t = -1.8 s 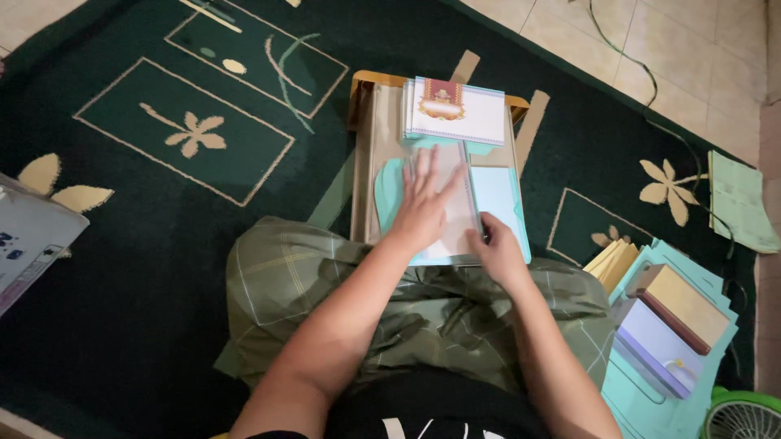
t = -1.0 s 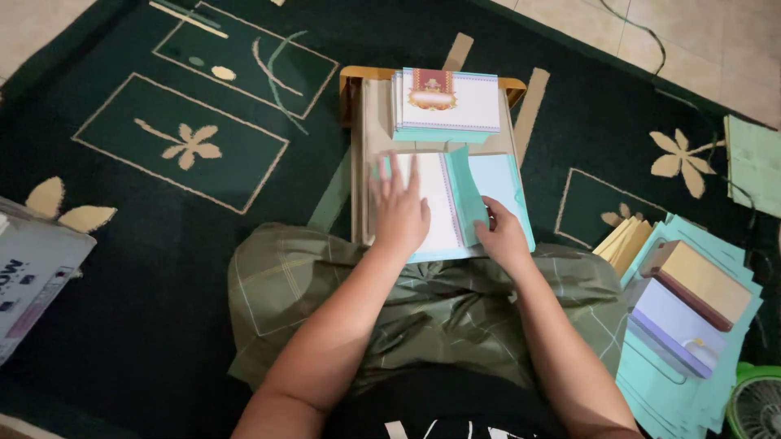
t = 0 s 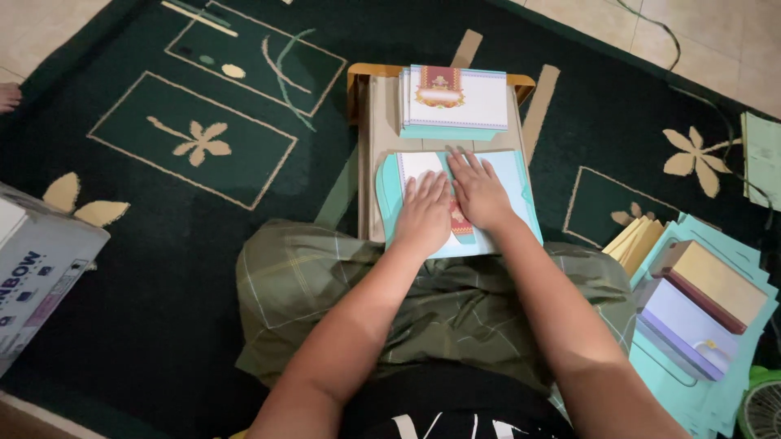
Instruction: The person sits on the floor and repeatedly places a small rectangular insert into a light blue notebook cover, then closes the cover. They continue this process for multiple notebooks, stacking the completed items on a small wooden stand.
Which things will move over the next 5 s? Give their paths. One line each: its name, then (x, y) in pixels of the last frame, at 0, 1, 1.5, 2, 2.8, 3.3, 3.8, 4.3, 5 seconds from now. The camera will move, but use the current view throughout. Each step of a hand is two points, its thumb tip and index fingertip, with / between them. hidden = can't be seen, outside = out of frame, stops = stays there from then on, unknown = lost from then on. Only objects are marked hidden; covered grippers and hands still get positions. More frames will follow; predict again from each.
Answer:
teal and white invitation card: (437, 204) (435, 205) (444, 201) (443, 199) (434, 202) (432, 205) (438, 203) (432, 198) (464, 185)
left hand: (446, 210)/(448, 183) (441, 201)/(444, 190) (453, 210)/(470, 201) (456, 211)/(467, 215) (457, 211)/(446, 177) (446, 204)/(431, 171) (440, 201)/(432, 175) (453, 228)/(436, 190) (454, 200)/(458, 187)
right hand: (454, 184)/(448, 158) (460, 226)/(462, 193) (495, 206)/(484, 192) (495, 205)/(485, 190) (464, 221)/(453, 190) (454, 223)/(450, 188) (439, 179)/(443, 148) (464, 214)/(468, 194) (486, 205)/(513, 178)

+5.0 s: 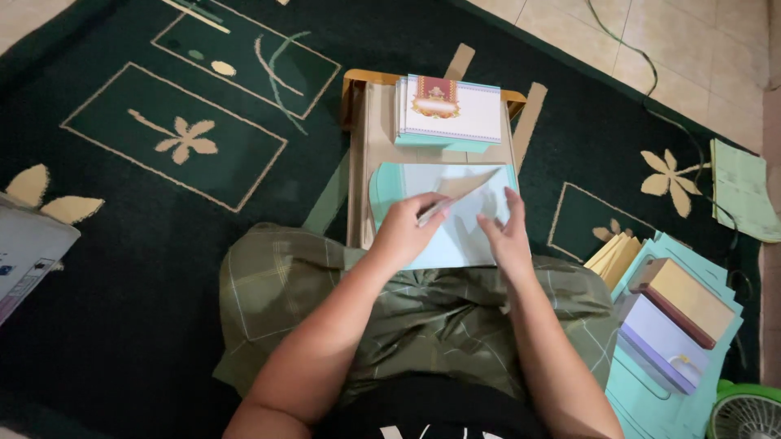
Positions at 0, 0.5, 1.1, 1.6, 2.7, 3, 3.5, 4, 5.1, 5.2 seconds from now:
teal and white invitation card: (459, 195) (466, 164) (455, 113) stops
teal and white invitation card: (449, 227) (449, 227) (447, 205) (452, 215) (434, 220) (441, 217) (466, 211) (467, 217) (440, 204) (439, 207)
left hand: (449, 209)/(454, 197) (413, 188)/(393, 162) (469, 240)/(472, 211) (477, 245)/(467, 209) (439, 203)/(427, 162) (464, 226)/(465, 201) (461, 229)/(469, 200) (455, 227)/(461, 198) (445, 212)/(443, 182) (444, 212)/(442, 183)
right hand: (478, 216)/(505, 190) (508, 175)/(512, 164) (498, 166)/(532, 132) (519, 238)/(529, 224) (478, 256)/(464, 239) (471, 265)/(467, 240) (485, 260)/(480, 239) (483, 258)/(475, 222) (464, 237)/(462, 205) (460, 224)/(458, 193)

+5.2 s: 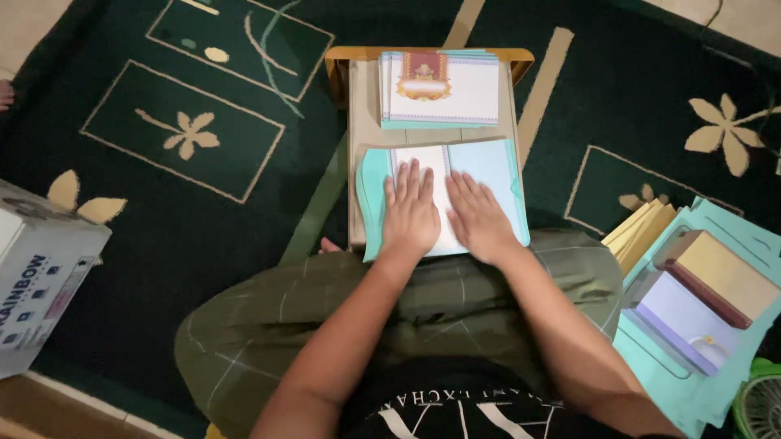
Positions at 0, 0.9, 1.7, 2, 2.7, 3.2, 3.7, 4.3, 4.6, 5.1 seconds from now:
teal and white invitation card: (421, 200) (431, 198) (420, 198) (427, 175) (403, 206) (409, 204) (406, 203) (405, 208) (406, 207) (414, 204)
left hand: (432, 202)/(430, 171) (431, 203)/(431, 173) (429, 224)/(453, 197) (382, 166)/(381, 161) (421, 206)/(422, 178) (424, 209)/(419, 178) (418, 209)/(414, 176) (411, 207)/(413, 180) (412, 207)/(415, 198) (432, 218)/(439, 204)
right hand: (449, 214)/(447, 180) (437, 174)/(439, 143) (525, 191)/(515, 170) (513, 193)/(490, 181) (448, 210)/(436, 201) (442, 222)/(428, 194) (445, 237)/(433, 203) (424, 199)/(420, 165) (446, 239)/(440, 202) (468, 200)/(465, 184)

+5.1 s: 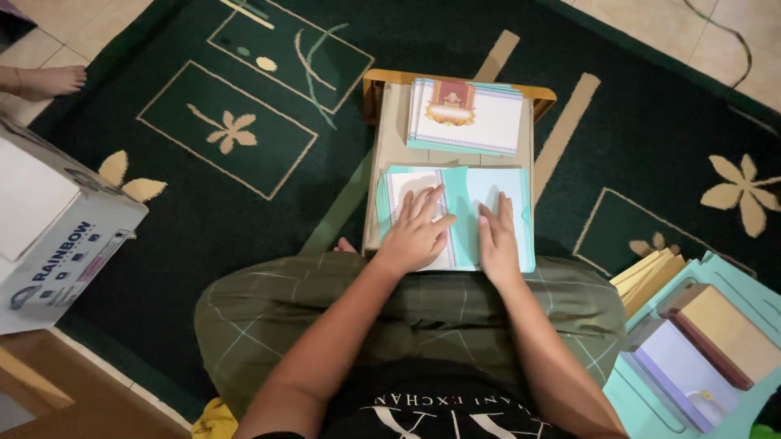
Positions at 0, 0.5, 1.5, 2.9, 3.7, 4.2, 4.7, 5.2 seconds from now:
teal and white invitation card: (430, 218) (420, 219) (421, 217) (472, 116) hidden hidden hidden hidden
stack of folded invitation cards: (465, 121) (465, 121) (465, 121) (468, 118) (470, 184) (471, 197) stops
left hand: (444, 233)/(453, 221) (437, 230)/(452, 195) (444, 271)/(437, 211) (438, 127)/(406, 103) (432, 197)/(406, 159) (435, 204)/(412, 164) (428, 198)/(407, 175) (438, 215)/(425, 169)
right hand: (480, 220)/(479, 206) (457, 237)/(449, 233) (454, 254)/(449, 222) (503, 108)/(528, 112) (498, 213)/(516, 183) (503, 221)/(530, 183) (516, 204)/(520, 178) (495, 225)/(513, 181)

